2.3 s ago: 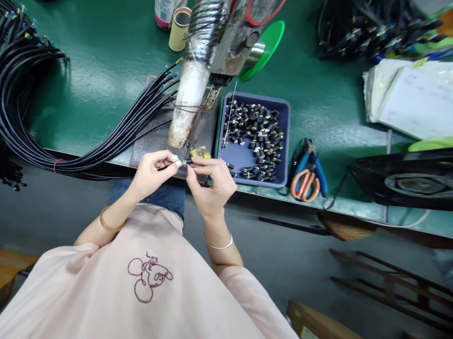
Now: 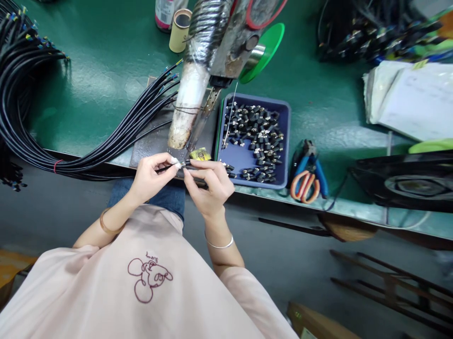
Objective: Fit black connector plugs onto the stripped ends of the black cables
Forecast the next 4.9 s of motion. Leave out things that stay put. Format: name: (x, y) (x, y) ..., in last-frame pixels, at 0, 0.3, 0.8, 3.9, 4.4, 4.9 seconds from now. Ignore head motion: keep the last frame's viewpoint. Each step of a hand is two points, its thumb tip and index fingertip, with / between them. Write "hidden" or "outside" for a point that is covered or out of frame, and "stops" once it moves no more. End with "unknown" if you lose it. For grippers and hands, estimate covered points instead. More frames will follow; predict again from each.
black cable with stripped end: (162, 169) (162, 170) (165, 185) hidden hidden hidden
black connector plug: (187, 164) (188, 164) (190, 187) hidden hidden hidden
left hand: (180, 167)/(176, 169) (179, 168)/(176, 171) (178, 189)/(175, 192) (152, 137)/(160, 129) (149, 137)/(156, 132) (142, 139)/(145, 139)
right hand: (186, 169)/(187, 177) (186, 171)/(188, 178) (208, 178)/(208, 181) (271, 189)/(279, 190) unknown

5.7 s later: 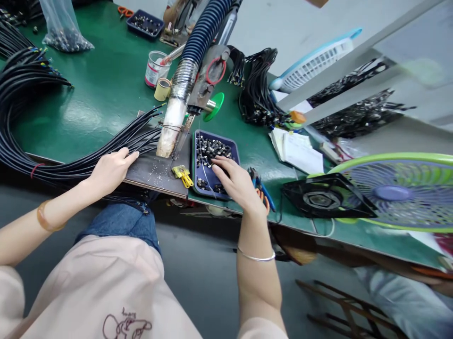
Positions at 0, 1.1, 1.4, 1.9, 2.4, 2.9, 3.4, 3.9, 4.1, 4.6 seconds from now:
black cable with stripped end: hidden hidden (173, 223) (150, 183) (156, 191) (154, 192) (153, 193) stops
black connector plug: hidden hidden (232, 184) (188, 192) (181, 187) (192, 186) (190, 190) (176, 192) (185, 186) (178, 190)
right hand: (213, 165)/(209, 162) (230, 182)/(232, 189) (220, 180)/(223, 186) (188, 194)/(191, 199) (184, 195)/(183, 192) (195, 193)/(194, 195) (186, 196)/(185, 198) (181, 193)/(182, 197) (186, 193)/(186, 195) (181, 193)/(182, 195)

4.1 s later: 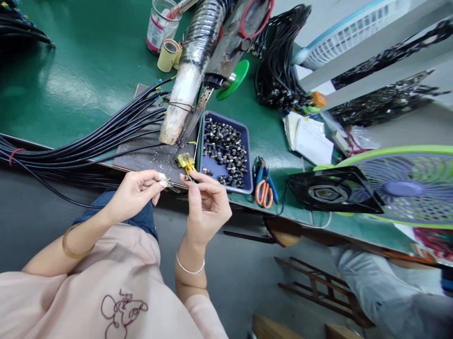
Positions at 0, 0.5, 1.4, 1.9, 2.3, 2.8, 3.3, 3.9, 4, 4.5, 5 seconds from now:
black cable with stripped end: (149, 186) (148, 184) (151, 179) (153, 169) (154, 165) (153, 165) (154, 162) (153, 164) (152, 164) (148, 169) (148, 175)
black connector plug: (189, 179) (180, 182) (179, 174) (180, 168) (179, 163) (179, 162) (179, 160) (179, 162) (178, 162) (177, 169) (174, 175)
left hand: (172, 184)/(164, 191) (171, 182)/(164, 186) (170, 179)/(167, 183) (177, 170)/(171, 173) (179, 166)/(171, 169) (179, 166)/(169, 166) (180, 163)/(170, 165) (178, 165)/(170, 167) (177, 166)/(169, 167) (176, 172)/(162, 181) (168, 175)/(159, 185)
right hand: (190, 186)/(190, 189) (184, 186)/(184, 189) (181, 178)/(183, 184) (180, 173)/(183, 180) (179, 170)/(182, 176) (180, 169)/(184, 175) (180, 167)/(182, 173) (179, 169)/(178, 176) (179, 169)/(177, 176) (180, 172)/(179, 179) (178, 178)/(175, 180)

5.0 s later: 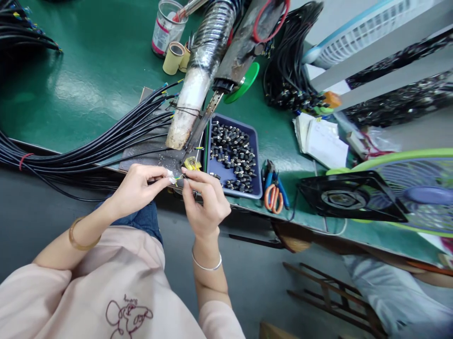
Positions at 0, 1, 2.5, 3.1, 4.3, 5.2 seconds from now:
black cable with stripped end: (154, 179) (153, 176) (154, 178) (153, 178) (154, 174) (157, 166)
black connector plug: (181, 180) (185, 177) (184, 176) (185, 177) (182, 174) (184, 166)
left hand: (175, 180)/(166, 190) (179, 181)/(168, 189) (174, 181)/(172, 182) (172, 180)/(173, 184) (172, 176)/(173, 182) (174, 167)/(173, 175)
right hand: (185, 182)/(182, 185) (184, 180)/(183, 186) (185, 178)/(185, 185) (187, 180)/(188, 186) (184, 178)/(182, 185) (184, 171)/(184, 180)

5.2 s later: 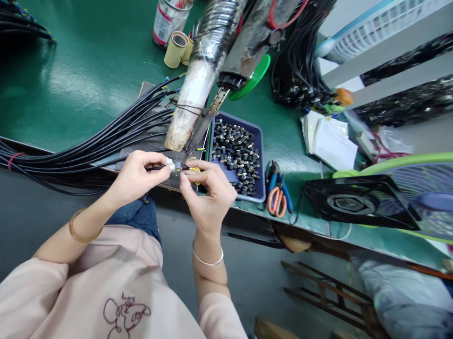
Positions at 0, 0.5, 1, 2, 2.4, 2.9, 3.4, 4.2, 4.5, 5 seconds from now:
black cable with stripped end: (154, 168) (155, 172) (152, 175) (153, 177) (154, 173) (157, 167) (157, 166) (157, 183) (159, 187) (157, 188)
black connector plug: (183, 169) (182, 173) (184, 177) (181, 179) (183, 175) (184, 166) (184, 167) (187, 188) (183, 190) (180, 189)
left hand: (172, 169)/(171, 177) (172, 175)/(171, 181) (172, 177)/(171, 184) (169, 176)/(169, 183) (169, 172)/(171, 177) (171, 166)/(172, 172) (171, 164)/(168, 173) (174, 188)/(170, 193) stops
right hand: (183, 174)/(183, 184) (184, 179)/(183, 187) (185, 180)/(190, 188) (212, 190)/(216, 189) (184, 183)/(185, 184) (184, 175)/(182, 179) (184, 176)/(182, 180) (213, 192)/(213, 183) (184, 195)/(176, 183) (181, 193)/(178, 187)

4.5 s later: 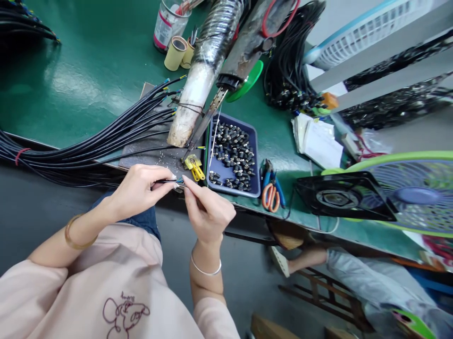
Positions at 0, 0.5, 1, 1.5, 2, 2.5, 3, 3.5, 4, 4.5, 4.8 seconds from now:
black cable with stripped end: (162, 182) (160, 182) (158, 186) (160, 181) (159, 174) (162, 170) (164, 164) (165, 162) (164, 167) (164, 174) (165, 174)
black connector plug: (185, 184) (182, 183) (188, 190) (183, 180) (182, 175) (182, 168) (183, 163) (185, 161) (183, 167) (183, 175) (185, 176)
left hand: (175, 183)/(170, 189) (174, 184)/(170, 188) (172, 189)/(173, 192) (170, 183)/(169, 188) (169, 174)/(171, 173) (166, 169)/(175, 168) (167, 163)/(177, 163) (165, 162)/(178, 163) (166, 169)/(174, 169) (165, 175)/(176, 177) (164, 177)/(175, 177)
right hand: (186, 188)/(179, 177) (183, 187)/(180, 181) (197, 183)/(191, 183) (198, 183)/(196, 179) (182, 180)/(181, 183) (184, 175)/(184, 181) (185, 171)/(185, 176) (185, 169)/(184, 173) (183, 176)/(181, 180) (209, 187)/(216, 184) (194, 182)/(197, 180)

